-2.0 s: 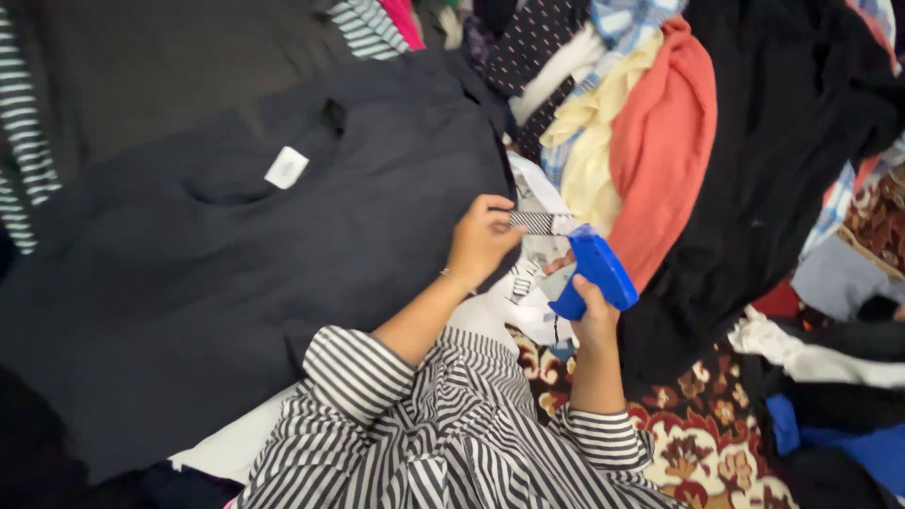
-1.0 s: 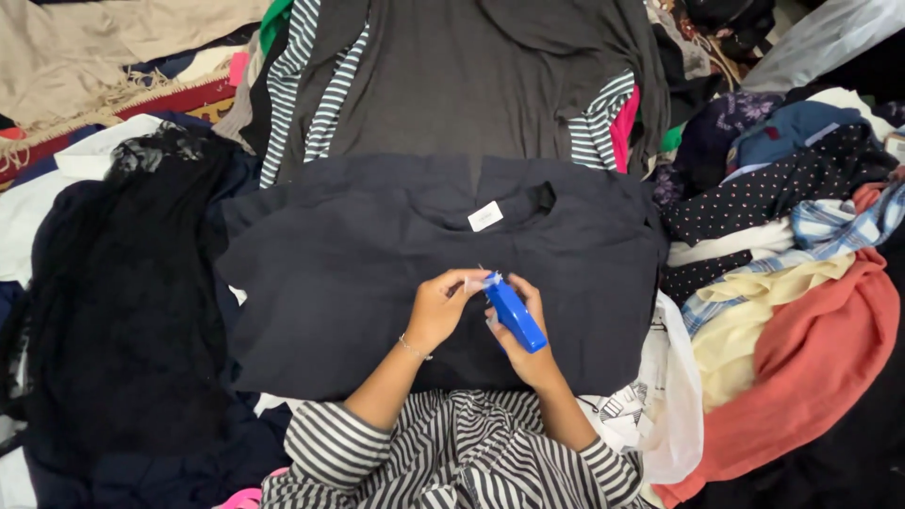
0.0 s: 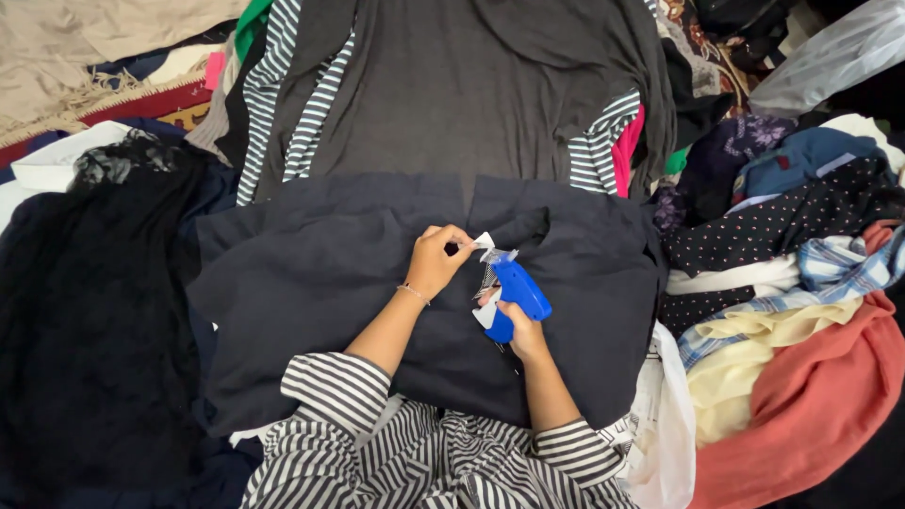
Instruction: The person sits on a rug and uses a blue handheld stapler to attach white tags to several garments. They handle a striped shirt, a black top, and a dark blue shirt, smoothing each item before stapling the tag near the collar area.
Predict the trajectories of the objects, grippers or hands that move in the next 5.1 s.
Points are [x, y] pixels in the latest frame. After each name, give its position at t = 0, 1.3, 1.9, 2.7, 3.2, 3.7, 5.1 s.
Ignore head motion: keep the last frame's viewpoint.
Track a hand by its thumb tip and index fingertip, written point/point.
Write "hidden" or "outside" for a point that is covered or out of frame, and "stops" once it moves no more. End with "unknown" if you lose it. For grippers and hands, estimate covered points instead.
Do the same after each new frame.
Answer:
blue tagging gun: [515, 293] [499, 300] [486, 305] [496, 316] [496, 313] [491, 305] [513, 306]
black-and-white striped hang tag: [489, 276] [475, 281] hidden hidden hidden hidden [468, 276]
dark navy top: [431, 297] [434, 303] [436, 304] [446, 311] [445, 308] [441, 304] [437, 303]
left hand: [473, 249]/[467, 245] [469, 266]/[477, 254] [458, 275]/[462, 267] [465, 291]/[472, 279] [464, 292]/[471, 277] [466, 286]/[466, 272] [449, 275]/[448, 265]
right hand: [489, 297]/[493, 284] [482, 306]/[489, 266] [477, 314]/[485, 273] [475, 310]/[475, 309] [477, 310]/[478, 309] [472, 307]/[473, 306] [487, 303]/[478, 312]

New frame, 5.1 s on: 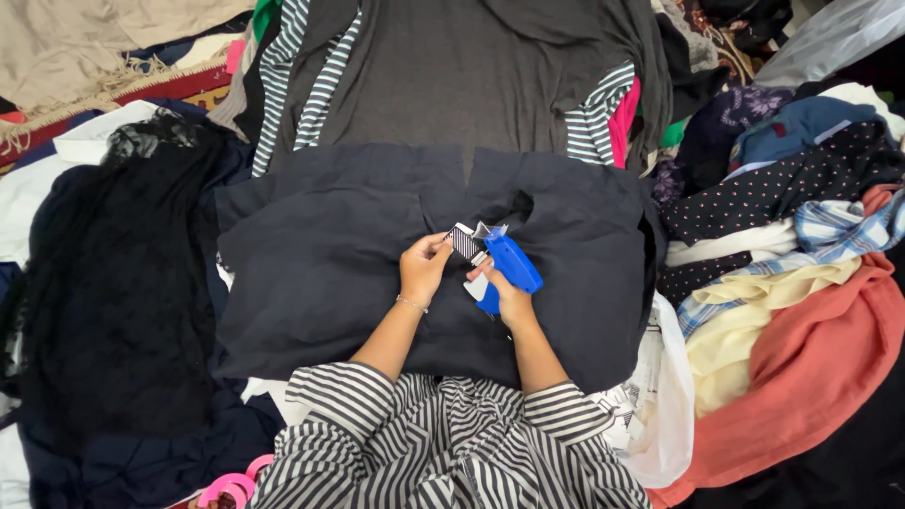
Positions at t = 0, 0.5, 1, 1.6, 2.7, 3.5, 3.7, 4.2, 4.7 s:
blue tagging gun: [508, 267] [526, 264] [606, 268] [735, 378] [617, 412] stops
black-and-white striped hang tag: [465, 245] [465, 241] [491, 239] stops
dark navy top: [436, 271] [435, 270] [466, 272] [466, 272] [466, 272] [449, 272] stops
left hand: [448, 245]/[446, 235] [448, 237]/[445, 225] [548, 301]/[532, 263] outside/[685, 495] [430, 212]/[447, 206] [456, 232]/[444, 238] [456, 227]/[440, 233] [435, 218]/[437, 176] [474, 226]/[480, 224]
right hand: [482, 266]/[474, 275] [511, 259]/[498, 262] [578, 276]/[605, 248] [678, 385]/[723, 372] [608, 230]/[602, 224] [567, 237]/[572, 233] [581, 237]/[583, 229] [582, 222]/[574, 201] [574, 209]/[572, 200]

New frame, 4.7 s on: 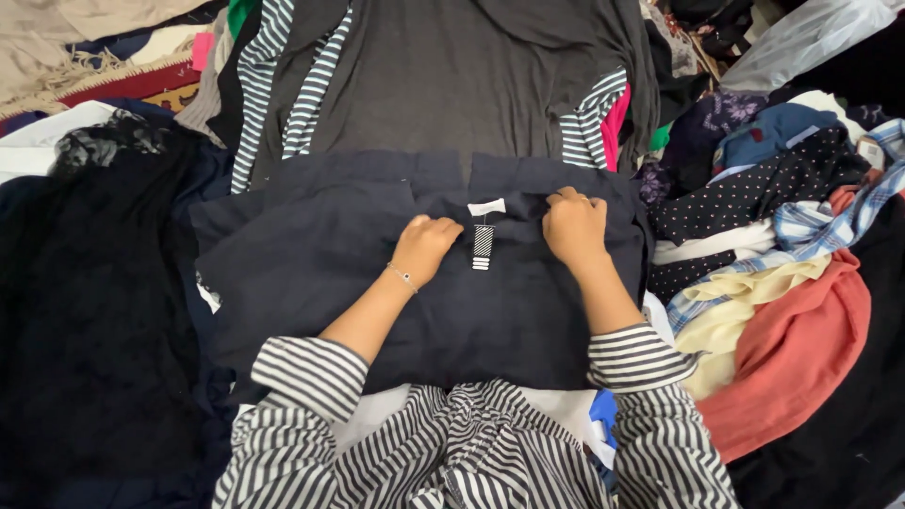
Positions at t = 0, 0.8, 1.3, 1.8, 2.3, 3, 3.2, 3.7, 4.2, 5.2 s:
dark navy top: [436, 283] [431, 283] [429, 283] [431, 287] [438, 286] [428, 288] [425, 285] [427, 285] [428, 287] [456, 198]
left hand: [454, 234]/[460, 231] [452, 234]/[457, 233] [452, 233]/[438, 234] [424, 221]/[435, 187] [394, 198]/[403, 169] [376, 195]/[373, 165] [437, 219]/[425, 207] [432, 225]/[428, 216] [431, 215]/[421, 215] [315, 26]/[309, 23]
right hand: [553, 214]/[551, 205] [536, 253]/[547, 207] [538, 240]/[545, 223] [506, 212]/[507, 206] [558, 201]/[544, 189] [577, 215]/[576, 192] [506, 228]/[505, 212] [496, 232]/[491, 220] [498, 229]/[497, 232] [609, 87]/[618, 84]

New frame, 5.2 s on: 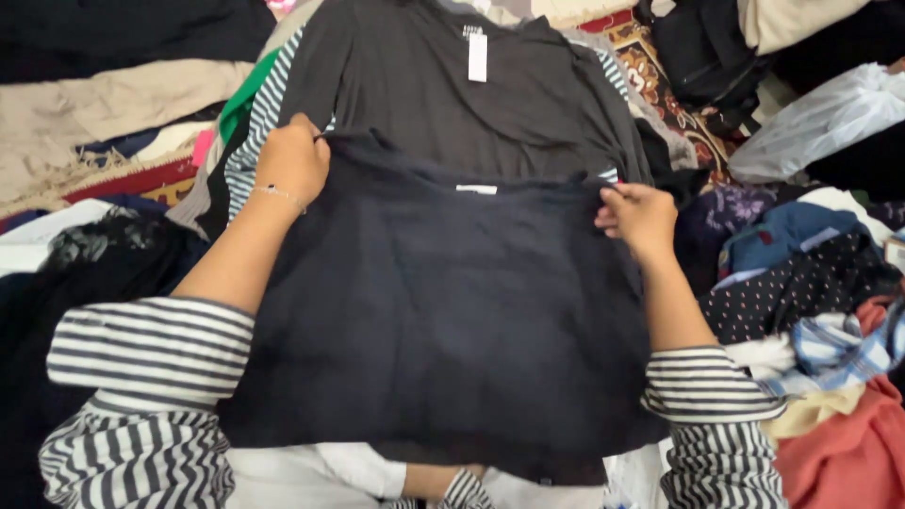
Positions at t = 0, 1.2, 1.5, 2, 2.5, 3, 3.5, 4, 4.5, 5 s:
dark navy top: [450, 311] [453, 177] [451, 188] [442, 192] [442, 171] [469, 177] [475, 175] [482, 184] [474, 201] [483, 209]
left hand: [316, 142]/[311, 139] [392, 53]/[385, 30] [398, 67]/[380, 34] [361, 98]/[337, 63] [430, 205]/[406, 141] [293, 247]/[240, 230] [281, 251]/[266, 246] [260, 257]/[236, 241] [286, 302]/[250, 296] [214, 240]/[230, 226]
right hand: [608, 194]/[618, 190] [536, 105]/[557, 76] [534, 108]/[562, 83] [539, 160]/[570, 136] [504, 217]/[522, 174] [628, 296]/[660, 299] [629, 332]/[648, 316] [693, 325]/[707, 338] [624, 380]/[630, 360] [724, 335]/[714, 324]

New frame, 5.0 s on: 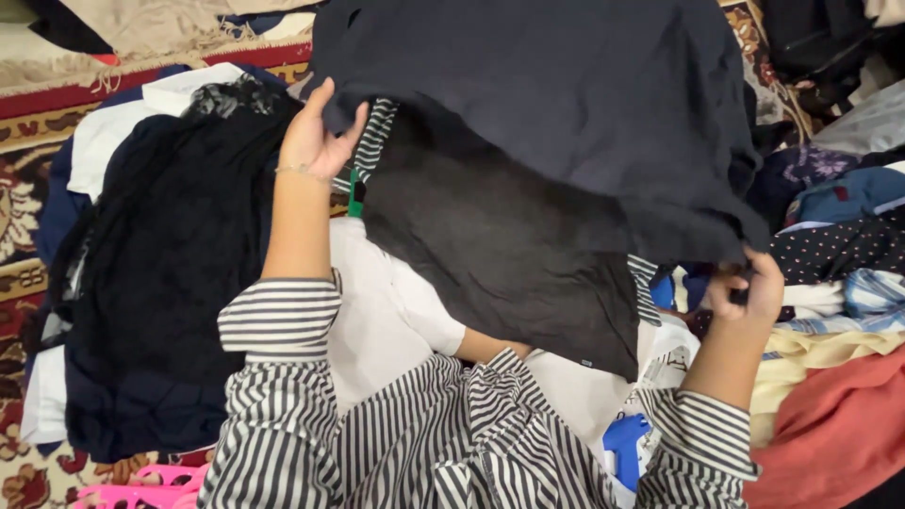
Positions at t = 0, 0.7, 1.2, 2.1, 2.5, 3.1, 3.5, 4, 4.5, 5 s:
dark navy top: [552, 92] [532, 118] [537, 99] [525, 129] [524, 130] [527, 117] [523, 120] [524, 127] [527, 125] [537, 130]
left hand: [326, 85]/[337, 79] [467, 254]/[458, 238] [467, 209]/[470, 194] [497, 265]/[498, 260] [488, 281]/[492, 288] [516, 206]/[518, 159] [501, 223]/[503, 175] [488, 248]/[503, 207] [496, 277]/[511, 249] [476, 222]/[503, 191]
right hand: [751, 248]/[743, 237] [556, 265]/[561, 266] [601, 229]/[605, 234] [529, 266]/[528, 259] [508, 284]/[507, 271] [499, 284]/[499, 267] [506, 279]/[505, 267] [536, 274]/[532, 264] [497, 295]/[497, 294] [519, 247]/[529, 215]

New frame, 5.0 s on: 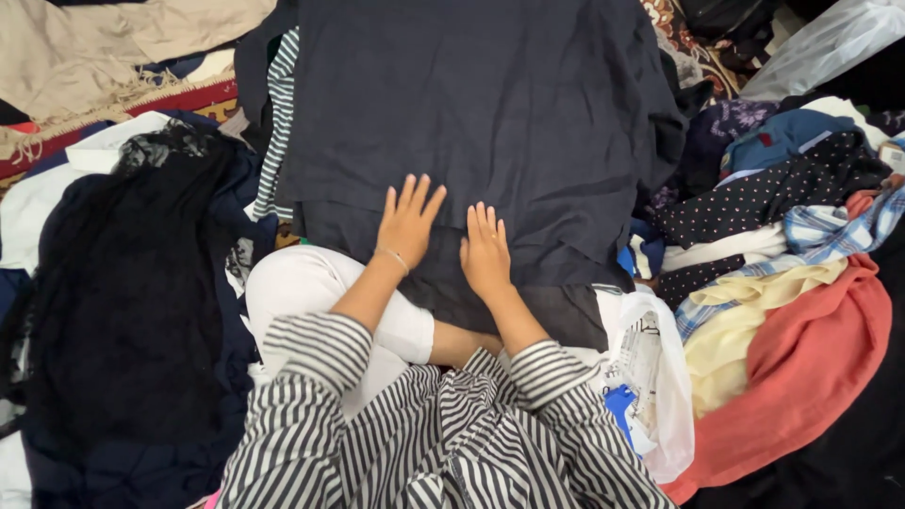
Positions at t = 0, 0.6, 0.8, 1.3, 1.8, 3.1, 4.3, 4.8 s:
dark navy top: [474, 120] [472, 122] [455, 120] [445, 122] stops
black lace garment: [130, 283] [130, 283] [130, 283] [130, 283] [130, 283] [130, 283] [181, 283] [365, 154]
left hand: [421, 224]/[441, 188] [388, 180]/[386, 152] [364, 181]/[341, 154] [379, 202]/[335, 165] [378, 203]/[348, 164] [90, 360]/[34, 358] [117, 344]/[141, 333] [277, 179]/[248, 161]
right hand: [468, 241]/[471, 208] [518, 204]/[521, 185] [525, 218]/[553, 194] [511, 237]/[548, 200] [510, 224]/[547, 192] [142, 328]/[159, 290] [196, 200]/[226, 198] [439, 108]/[455, 94]

